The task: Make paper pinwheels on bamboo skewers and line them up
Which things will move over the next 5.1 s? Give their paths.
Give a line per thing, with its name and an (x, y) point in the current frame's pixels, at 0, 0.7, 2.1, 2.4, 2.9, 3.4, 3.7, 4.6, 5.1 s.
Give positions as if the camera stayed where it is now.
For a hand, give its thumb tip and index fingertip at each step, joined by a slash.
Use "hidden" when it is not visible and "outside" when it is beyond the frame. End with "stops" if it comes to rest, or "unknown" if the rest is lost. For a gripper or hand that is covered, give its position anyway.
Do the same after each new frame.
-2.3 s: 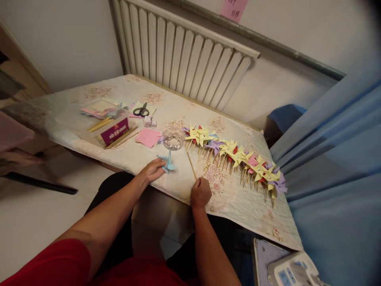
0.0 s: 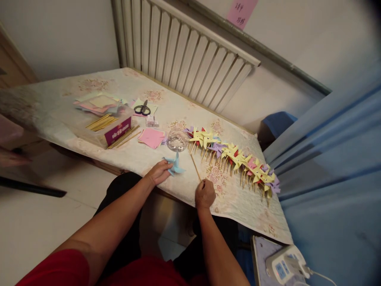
bamboo skewer: (197, 171) (196, 171) (195, 172) (195, 173) (195, 173) (195, 173) (194, 173) (204, 171) (205, 172)

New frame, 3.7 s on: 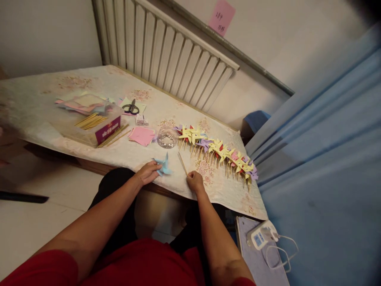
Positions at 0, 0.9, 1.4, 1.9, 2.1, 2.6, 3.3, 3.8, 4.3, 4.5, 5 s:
bamboo skewer: (185, 168) (193, 165) (194, 166) (195, 166) (195, 166) (195, 166) (204, 167) (201, 167) (199, 171) (198, 171) (199, 176)
right hand: (190, 178)/(188, 178) (191, 174)/(188, 172) (193, 173)/(190, 172) (194, 175)/(191, 171) (194, 175)/(191, 171) (194, 174)/(191, 170) (198, 170)/(200, 169) (201, 164)/(202, 162) stops

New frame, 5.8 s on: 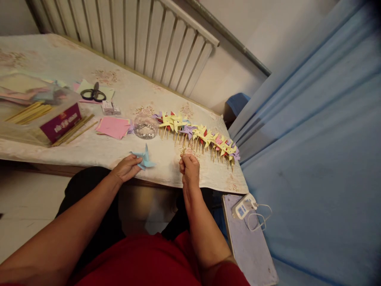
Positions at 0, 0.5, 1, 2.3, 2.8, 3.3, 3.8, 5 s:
right hand: (183, 155)/(183, 158) (182, 156)/(183, 160) (181, 157)/(181, 160) (181, 161)/(182, 164) stops

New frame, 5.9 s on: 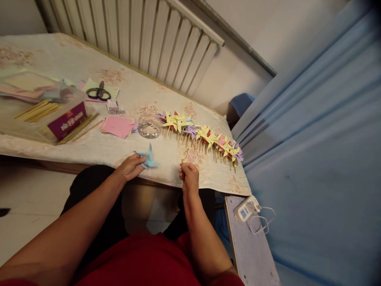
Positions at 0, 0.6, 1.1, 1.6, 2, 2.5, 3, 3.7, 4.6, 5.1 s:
light blue paper pinwheel: (149, 159) (149, 158) (151, 156) (167, 144) (168, 143) (168, 144) (166, 144) stops
bamboo skewer: (182, 174) (182, 177) (180, 176) (177, 162) (176, 154) (176, 151) (172, 148) stops
left hand: (148, 159)/(149, 156) (148, 159)/(149, 156) (150, 156)/(151, 154) (167, 144)/(166, 144) (168, 142)/(169, 142) (168, 142)/(168, 143) (168, 142)/(164, 143) stops
right hand: (182, 164)/(182, 166) (181, 167)/(180, 170) (180, 166)/(180, 170) (177, 150)/(177, 150) (174, 146)/(175, 144) (174, 145)/(175, 144) (170, 143)/(171, 145) (167, 144)/(169, 146) stops

